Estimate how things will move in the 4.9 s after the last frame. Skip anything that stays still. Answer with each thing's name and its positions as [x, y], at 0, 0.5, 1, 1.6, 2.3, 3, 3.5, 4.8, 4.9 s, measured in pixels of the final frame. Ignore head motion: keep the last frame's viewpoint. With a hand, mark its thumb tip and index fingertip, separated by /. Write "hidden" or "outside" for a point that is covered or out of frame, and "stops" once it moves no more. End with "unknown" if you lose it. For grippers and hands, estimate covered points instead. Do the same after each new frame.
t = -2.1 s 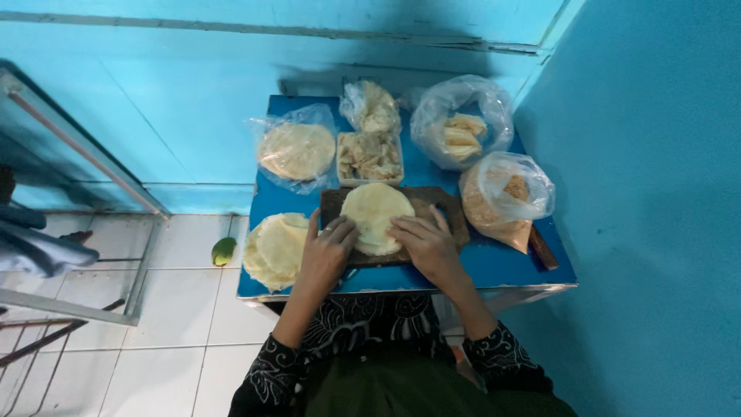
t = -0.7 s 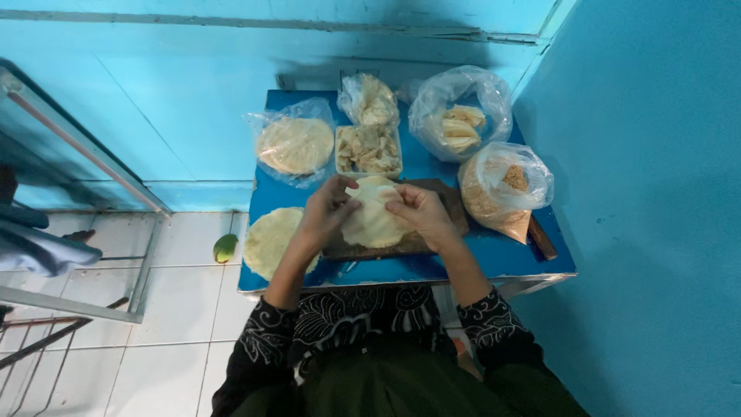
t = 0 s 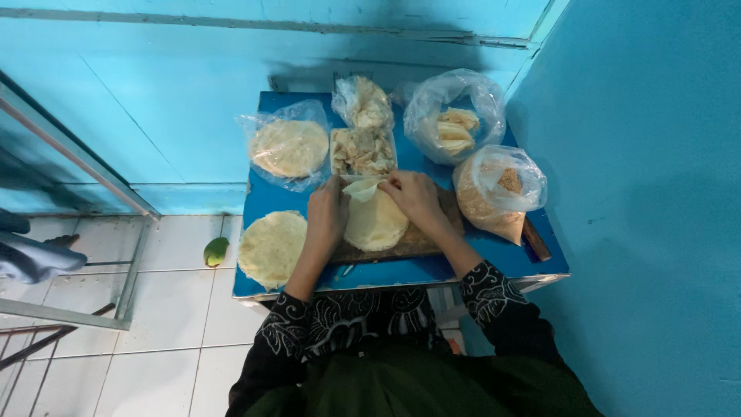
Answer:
thin round pastry wrapper: [273, 248] [273, 248] [273, 248] [273, 248] [289, 220] [347, 254] [347, 267] [352, 237] [354, 237]
left hand: [348, 192]/[345, 180] [350, 204]/[346, 191] [361, 243]/[359, 232] [355, 270]/[354, 249] [248, 294]/[237, 282] [301, 241]/[346, 226] [289, 267]/[335, 231] [355, 263]/[348, 251] [354, 263]/[346, 250]
right hand: [378, 186]/[389, 186] [386, 188]/[393, 179] [381, 230]/[384, 225] [382, 244]/[381, 227] [310, 212]/[310, 208] [353, 288]/[352, 275] [378, 253]/[382, 220] [367, 250]/[360, 245] [365, 253]/[360, 248]

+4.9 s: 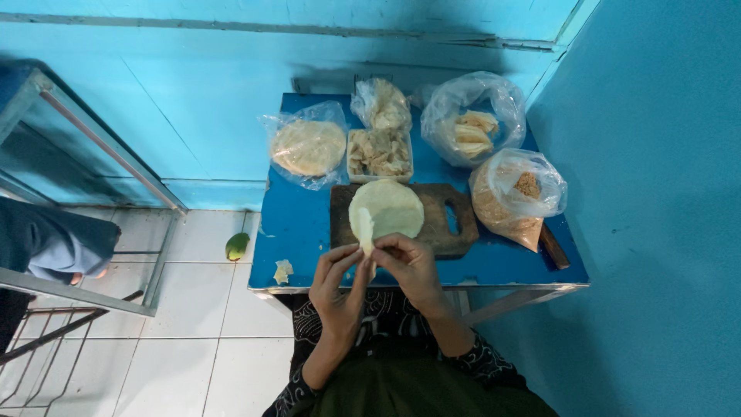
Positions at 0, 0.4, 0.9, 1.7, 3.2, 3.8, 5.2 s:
round pale pastry wrapper: hidden hidden hidden hidden [341, 275] [329, 247] [386, 215]
thin round pastry wrapper: [366, 236] [371, 240] [364, 259] [384, 265] [307, 234] stops
left hand: [366, 261]/[358, 249] [366, 264]/[360, 255] [333, 254]/[337, 256] [366, 274]/[367, 266] [314, 259]/[329, 252] [337, 237]/[338, 220] [358, 210]/[358, 198]
right hand: [378, 253]/[373, 248] [378, 255]/[371, 256] [390, 253]/[389, 255] [383, 257]/[383, 237] [373, 250]/[362, 236] [364, 261]/[361, 257] [403, 193]/[413, 183]

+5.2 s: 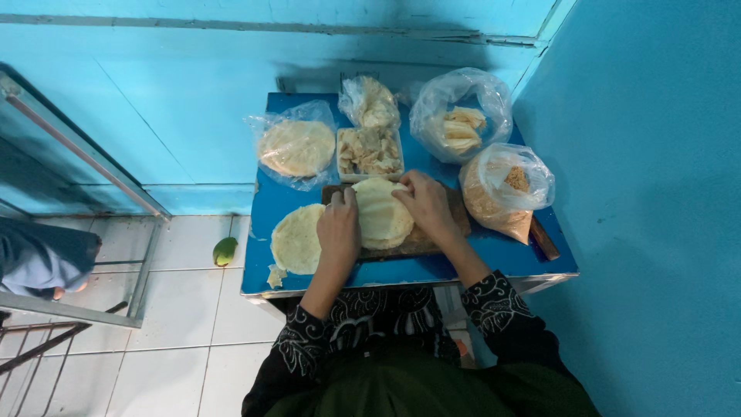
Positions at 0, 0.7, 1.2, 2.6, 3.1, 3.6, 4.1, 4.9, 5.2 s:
thin round pastry wrapper: [301, 239] [309, 238] [355, 231] [356, 253] [373, 246] [335, 246] [340, 246] [340, 247] [346, 253]
left hand: [349, 210]/[349, 197] [302, 239]/[285, 219] [323, 246]/[320, 240] [302, 244]/[346, 220] [341, 252]/[346, 234] [328, 248]/[323, 241] [345, 256]/[342, 246] [348, 265]/[347, 256] [342, 263]/[342, 262]
right hand: [393, 191]/[403, 180] [384, 243]/[385, 236] [383, 259]/[385, 236] [385, 244]/[399, 224] [394, 232]/[393, 208] [363, 226]/[367, 218] [355, 243]/[349, 238] [355, 258]/[352, 249] [366, 244]/[363, 241]

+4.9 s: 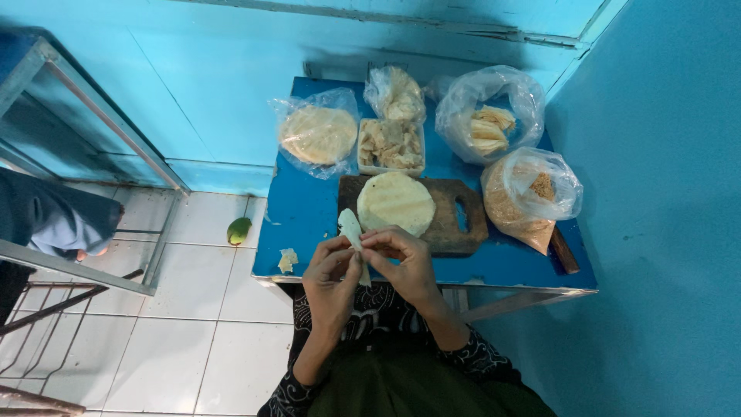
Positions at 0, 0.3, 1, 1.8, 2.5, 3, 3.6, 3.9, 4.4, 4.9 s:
round pale pastry wrapper: hidden hidden hidden hidden hidden hidden [449, 199] [393, 204] stops
thin round pastry wrapper: [353, 240] [358, 246] [357, 238] [365, 244] [371, 249] [365, 243] [286, 243] [278, 248] [280, 250] [284, 250]
left hand: [359, 257]/[359, 248] [354, 255]/[353, 254] [358, 243]/[355, 247] [350, 229]/[358, 227] [375, 252]/[360, 230] [336, 240]/[343, 238] [251, 240]/[260, 238] [245, 244]/[254, 243] [249, 244]/[258, 244] [251, 244]/[261, 244]
right hand: [367, 251]/[364, 242] [379, 237]/[376, 235] [387, 239]/[383, 226] [383, 229]/[384, 226] [380, 236]/[383, 229] [387, 233]/[387, 215] [453, 196]/[452, 184] [408, 194]/[411, 166] [400, 231]/[396, 214] [399, 217]/[399, 212]

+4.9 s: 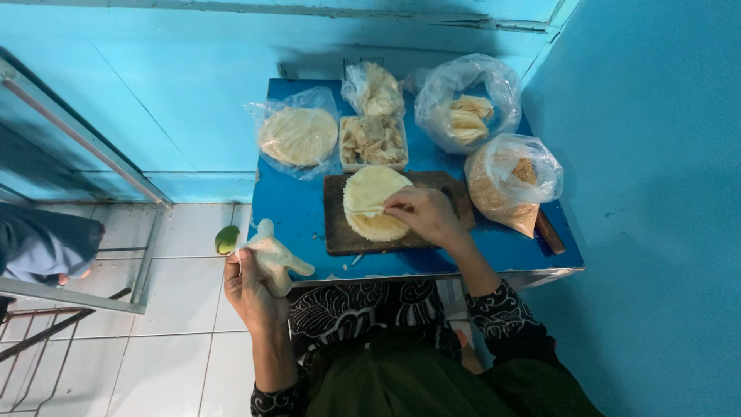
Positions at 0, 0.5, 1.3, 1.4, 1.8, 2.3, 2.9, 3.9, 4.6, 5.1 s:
thin round pastry wrapper: [273, 256] [273, 254] [312, 237] [313, 242] [301, 242] stops
left hand: [239, 252]/[249, 252] [241, 250]/[250, 248] [292, 213]/[286, 212] [296, 223]/[289, 208] [356, 212]/[343, 196] [375, 194]/[384, 147] [369, 189]/[377, 149] [360, 194]/[358, 166] [358, 251]/[366, 238] [361, 248]/[366, 236]
right hand: [387, 213]/[386, 208] [387, 235]/[384, 230] [378, 244]/[378, 230] [376, 235]/[379, 227] [385, 208]/[388, 203] [407, 198]/[413, 166] [403, 192]/[403, 156] [394, 189]/[393, 158] [392, 232]/[395, 225] [386, 232]/[390, 225]

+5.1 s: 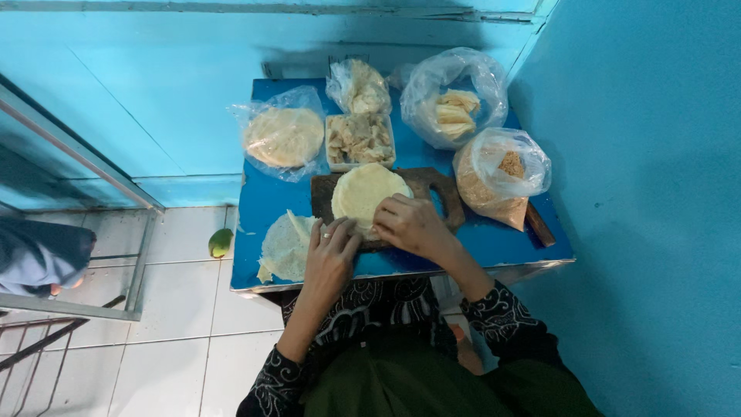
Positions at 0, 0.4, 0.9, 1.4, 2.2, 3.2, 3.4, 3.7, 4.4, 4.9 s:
thin round pastry wrapper: [288, 246] [288, 246] [288, 246] [294, 246] [301, 246] [371, 197] stops
left hand: [352, 247]/[357, 235] [348, 245]/[352, 233] [320, 245]/[323, 227] [285, 275]/[264, 248] [297, 220]/[295, 208] [345, 213]/[352, 207] [354, 220]/[356, 215] [333, 222]/[339, 203] [340, 233]/[341, 225] [324, 239]/[350, 217]
right hand: [377, 230]/[380, 224] [378, 226]/[382, 221] [377, 239]/[374, 226] [306, 269]/[308, 263] [319, 230]/[325, 219] [402, 209]/[391, 201] [405, 209]/[396, 206] [413, 213]/[400, 206] [361, 220]/[364, 215] [487, 224]/[490, 222]

